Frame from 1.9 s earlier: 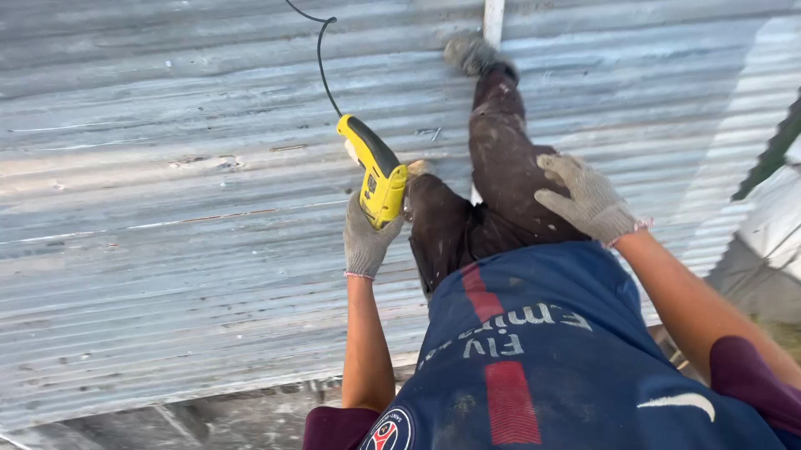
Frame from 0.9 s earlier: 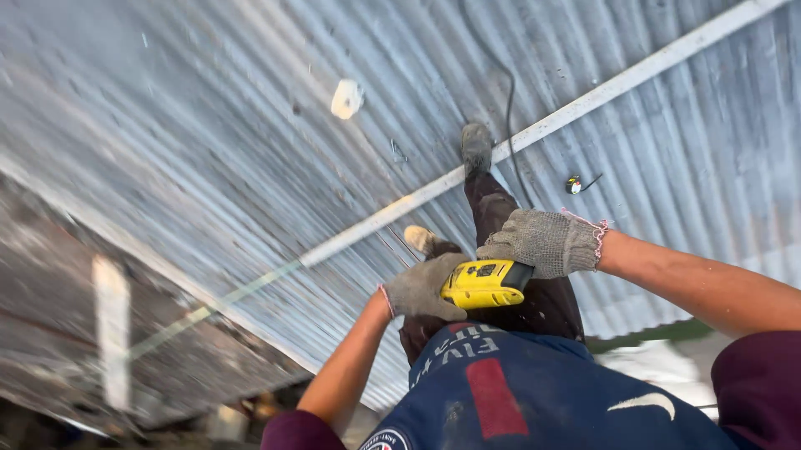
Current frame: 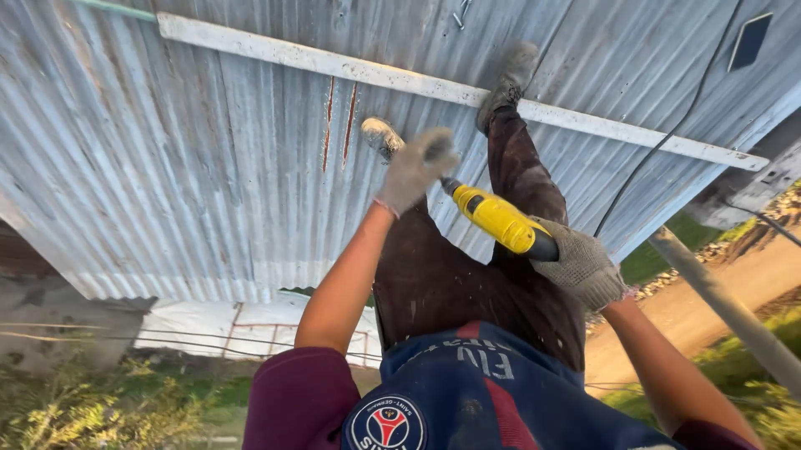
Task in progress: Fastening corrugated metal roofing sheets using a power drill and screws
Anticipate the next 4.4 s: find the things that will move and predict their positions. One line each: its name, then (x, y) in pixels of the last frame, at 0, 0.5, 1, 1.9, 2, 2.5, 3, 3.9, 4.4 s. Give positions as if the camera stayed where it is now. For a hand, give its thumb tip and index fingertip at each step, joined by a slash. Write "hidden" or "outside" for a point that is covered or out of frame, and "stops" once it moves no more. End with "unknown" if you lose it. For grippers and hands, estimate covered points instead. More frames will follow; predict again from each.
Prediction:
yellow corded power drill: (503, 222) (529, 155) (598, 130) (550, 162) (551, 170) (601, 187) (600, 237) (451, 239) (490, 234)
silver roofing screw: hidden hidden hidden hidden hidden hidden (463, 181) (366, 136) hidden
left hand: (469, 160)/(457, 134) (454, 44)/(449, 47) (450, 26)/(450, 34) (448, 95)/(446, 89) (444, 98)/(455, 103) (484, 123)/(489, 123) (477, 179)/(488, 179) (389, 143)/(390, 147) (449, 141)/(452, 144)
right hand: (531, 264)/(534, 219) (540, 184)/(557, 187) (596, 165)/(609, 154) (579, 207)/(595, 161) (591, 211)/(597, 162) (667, 224)/(647, 163) (656, 265)/(626, 211) (495, 285)/(482, 226) (517, 278)/(525, 233)

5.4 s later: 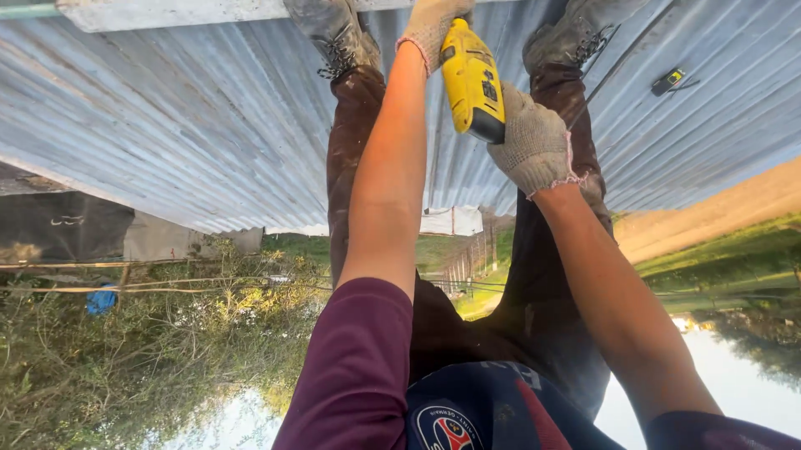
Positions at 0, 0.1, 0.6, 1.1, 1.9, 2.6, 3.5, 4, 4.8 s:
yellow corded power drill: (472, 81) (465, 72) (456, 81) (451, 63) (456, 55) (461, 49) (462, 50) outside outside
left hand: (463, 21)/(450, 10) (467, 1)/outside (461, 4)/outside (472, 65)/(441, 54) (462, 47)/(445, 53) (462, 40)/(454, 62) (454, 35)/(451, 60) (435, 36)/(449, 34) (505, 32)/(476, 36)
right hand: (492, 127)/(492, 89) (489, 126)/(493, 80) (474, 115)/(476, 101) (472, 117)/(478, 88) (477, 106)/(471, 84) (474, 104)/(484, 69) (477, 110)/(487, 72) (553, 5)/outside (611, 11)/outside

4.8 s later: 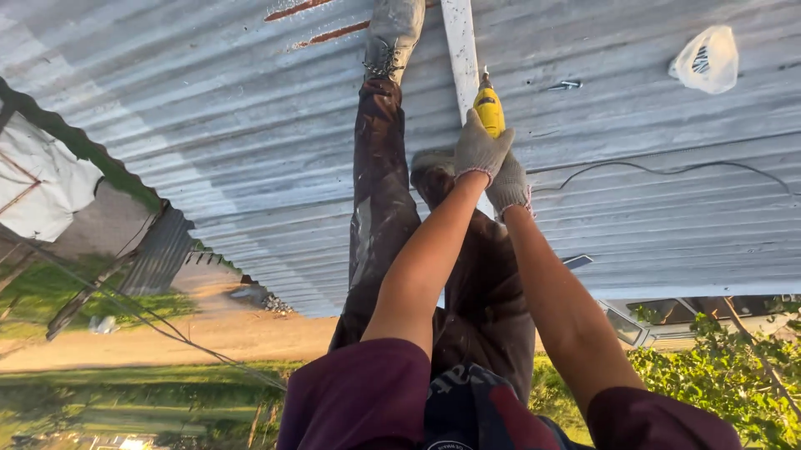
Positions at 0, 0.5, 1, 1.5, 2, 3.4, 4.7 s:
yellow corded power drill: (489, 117) (492, 114) (491, 112) (499, 122) (470, 135) (470, 134) (479, 117)
silver roofing screw: (486, 70) (485, 71) (485, 71) (511, 81) (480, 71) (492, 70) (518, 72)
left hand: (514, 129)/(474, 110) (513, 128)/(476, 108) (507, 124)/(475, 107) (507, 133)/(484, 125) (473, 82)/(471, 91) (486, 67)/(479, 80) (500, 116)/(474, 117)
right hand: (492, 171)/(506, 163) (490, 154)/(505, 133) (484, 158)/(499, 134) (483, 167)/(499, 149) (481, 178)/(490, 145) (471, 169)/(481, 150) (459, 163)/(477, 143)

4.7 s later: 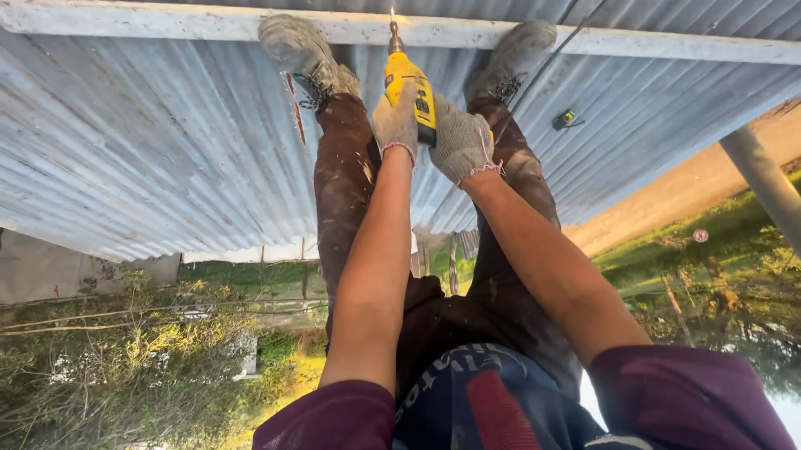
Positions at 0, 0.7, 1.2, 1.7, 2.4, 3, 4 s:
yellow corded power drill: (408, 93) (411, 89) (409, 89) (409, 81) (416, 81) (415, 83) (412, 73)
left hand: (411, 82)/(410, 89) (410, 79)/(408, 91) (407, 78)/(411, 94) (409, 70)/(415, 78) (412, 69)/(414, 83) (412, 71)/(416, 87) (418, 53)/(411, 75)
right hand: (436, 139)/(436, 101) (435, 136)/(439, 98) (440, 130)/(439, 97) (444, 125)/(438, 101) (448, 121)/(444, 89) (444, 128)/(445, 88) (437, 112)/(449, 94)

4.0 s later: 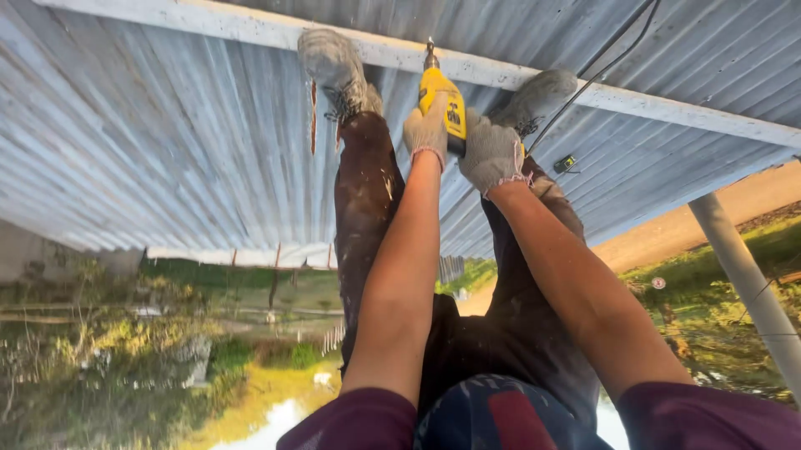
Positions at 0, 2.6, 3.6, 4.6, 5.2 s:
yellow corded power drill: (443, 106) (564, 226) (404, 431) (123, 378) (60, 333)
silver roofing screw: hidden (393, 16) (173, 319) outside outside
left hand: (455, 90)/(441, 107) outside (187, 330)/(207, 314) outside outside
right hand: (462, 145)/(473, 130) (549, 203)/(544, 182) (351, 430)/(354, 361) (81, 335)/(153, 275) (34, 385)/(39, 254)

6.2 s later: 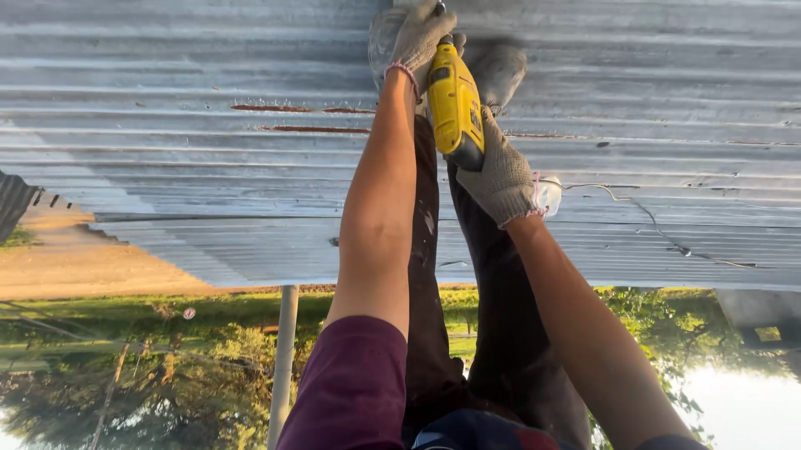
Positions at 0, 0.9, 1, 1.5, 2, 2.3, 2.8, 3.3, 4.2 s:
yellow corded power drill: (454, 103) (452, 102) (452, 101) (455, 101) (455, 100) (456, 101) (453, 98) (445, 82) (442, 100)
left hand: (457, 19)/(444, 21) (453, 18)/(444, 19) (454, 18)/(444, 18) (457, 17)/(447, 19) (456, 13)/(443, 16) (457, 15)/(440, 19) (429, 19)/(431, 31) (484, 94)/(420, 85) (452, 20)/(437, 16)
right hand: (462, 171)/(485, 107) (456, 163)/(482, 104) (456, 160)/(481, 103) (464, 168)/(481, 101) (463, 165)/(483, 99) (463, 171)/(486, 102) (452, 156)/(481, 98) (455, 138)/(470, 101) (450, 156)/(458, 105)

